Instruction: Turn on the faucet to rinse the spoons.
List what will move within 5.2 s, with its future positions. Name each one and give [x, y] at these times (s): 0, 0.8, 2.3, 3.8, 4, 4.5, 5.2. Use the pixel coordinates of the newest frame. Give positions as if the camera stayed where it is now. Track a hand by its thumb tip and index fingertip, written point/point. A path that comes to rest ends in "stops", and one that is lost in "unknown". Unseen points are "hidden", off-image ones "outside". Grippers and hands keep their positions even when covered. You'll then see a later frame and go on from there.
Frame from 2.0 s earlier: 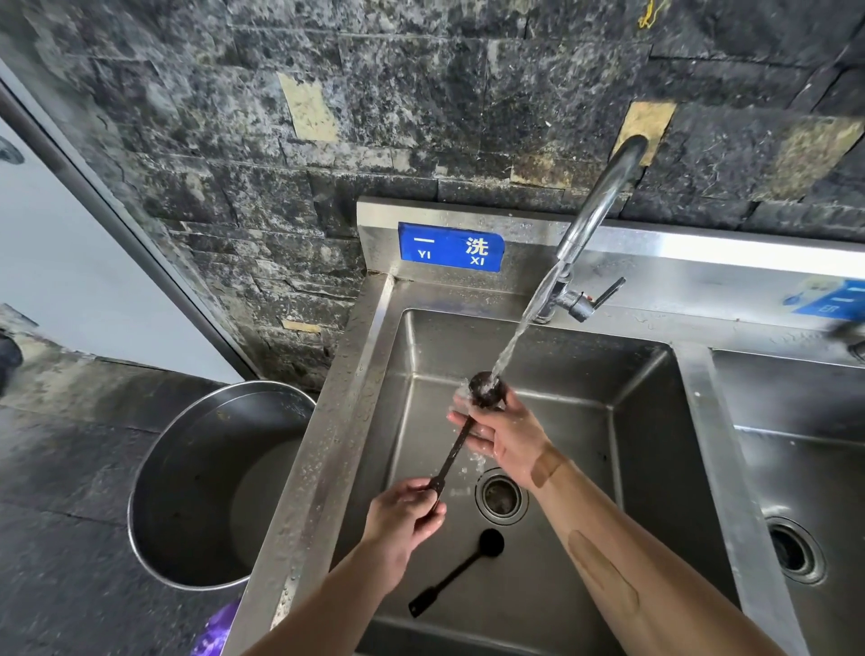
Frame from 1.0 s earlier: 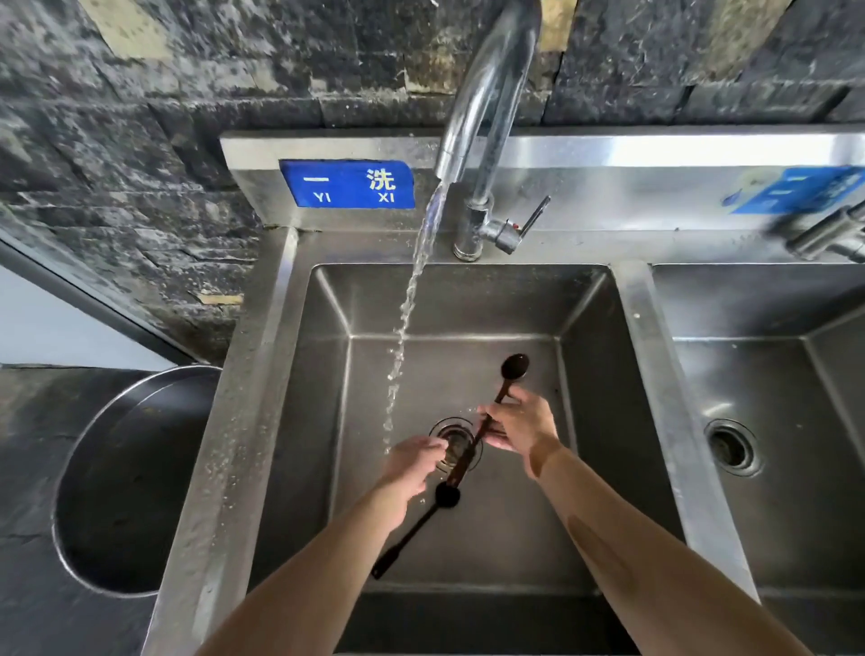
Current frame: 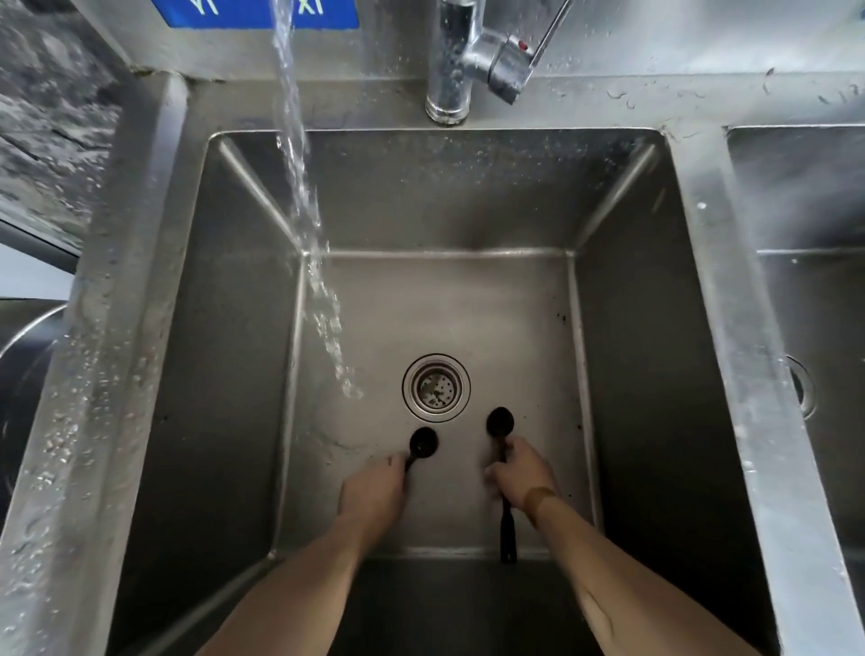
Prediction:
dark long-handled measuring spoon: [506, 484] [466, 434] [349, 334] [506, 368] [576, 365] [623, 291] [628, 266]
dark long-handled measuring spoon: [400, 479] [382, 442] [307, 346] [484, 371] [559, 365] [633, 282] [641, 250]
left hand: [401, 477]/[405, 464] [384, 446]/[388, 437] [317, 307]/[329, 313] [506, 347]/[492, 370] [569, 351]/[555, 377] [625, 184]/[594, 208] outside/[538, 44]
right hand: [493, 471]/[491, 453] [464, 411]/[460, 400] [339, 292]/[343, 263] [504, 344]/[503, 327] [559, 337]/[560, 326] [628, 250]/[624, 257] [634, 216]/[630, 219]

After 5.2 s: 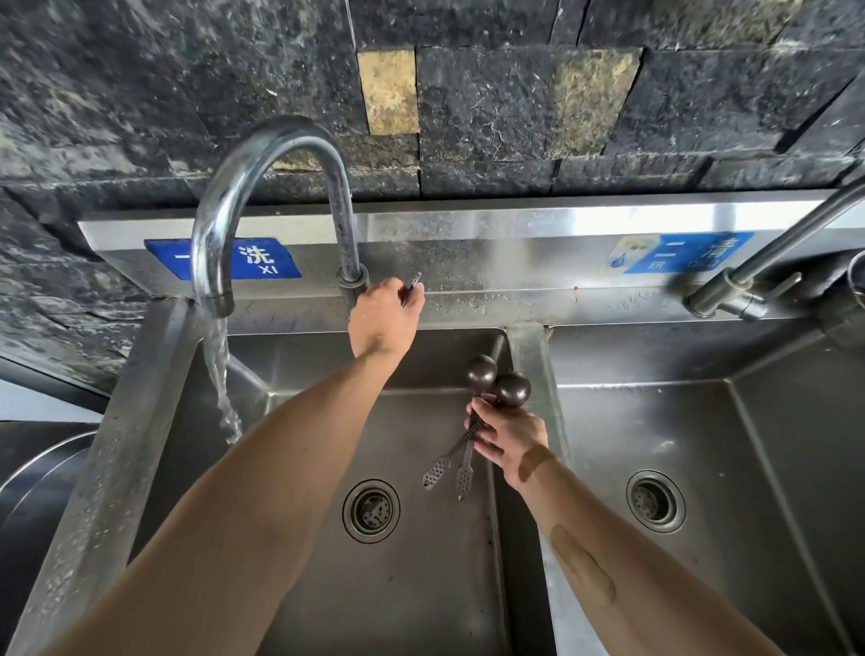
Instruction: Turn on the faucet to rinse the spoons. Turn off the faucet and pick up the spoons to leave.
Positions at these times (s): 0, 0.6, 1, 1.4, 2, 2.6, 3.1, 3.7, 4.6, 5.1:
dark long-handled measuring spoon: [472, 434] [471, 435] [479, 438] [480, 457] [486, 574] outside outside hidden hidden hidden
dark long-handled measuring spoon: [472, 427] [471, 430] [481, 435] [484, 451] [441, 587] outside outside hidden hidden hidden
left hand: [416, 282]/[404, 300] [400, 263]/[391, 297] [403, 266]/[388, 292] [461, 376]/[458, 391] [458, 559]/[462, 593] outside outside unknown
right hand: [470, 402]/[475, 399] [472, 404]/[477, 401] [480, 407]/[485, 404] [485, 422]/[488, 421] [516, 522]/[503, 529] outside outside unknown

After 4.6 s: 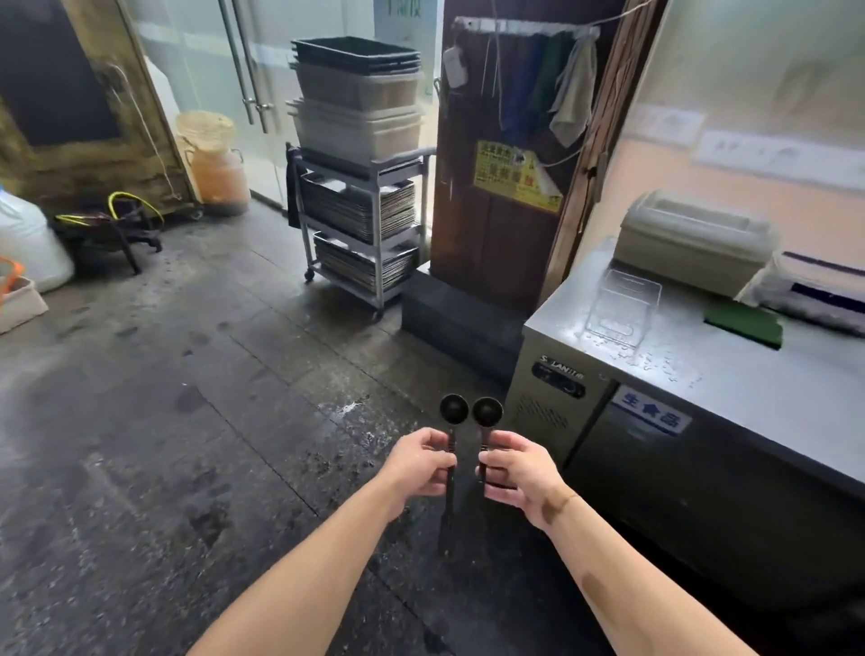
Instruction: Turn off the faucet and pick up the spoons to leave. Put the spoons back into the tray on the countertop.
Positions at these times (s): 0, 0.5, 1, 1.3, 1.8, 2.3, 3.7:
dark long-handled measuring spoon: [482, 471] [515, 418] [587, 370] [629, 347] [644, 327] [640, 297] [627, 321]
dark long-handled measuring spoon: [450, 471] [486, 410] [561, 365] [601, 339] [622, 319] [620, 288] [614, 308]
left hand: [453, 458]/[452, 445] [491, 399]/[494, 392] [569, 352]/[571, 344] [607, 328]/[606, 320] [630, 307]/[627, 300] [623, 282]/[627, 275] [617, 300]/[622, 305]
right hand: [482, 456]/[481, 436] [521, 401]/[522, 387] [596, 354]/[596, 341] [633, 335]/[633, 324] [647, 316]/[649, 307] [641, 289]/[643, 283] [641, 300]/[628, 315]

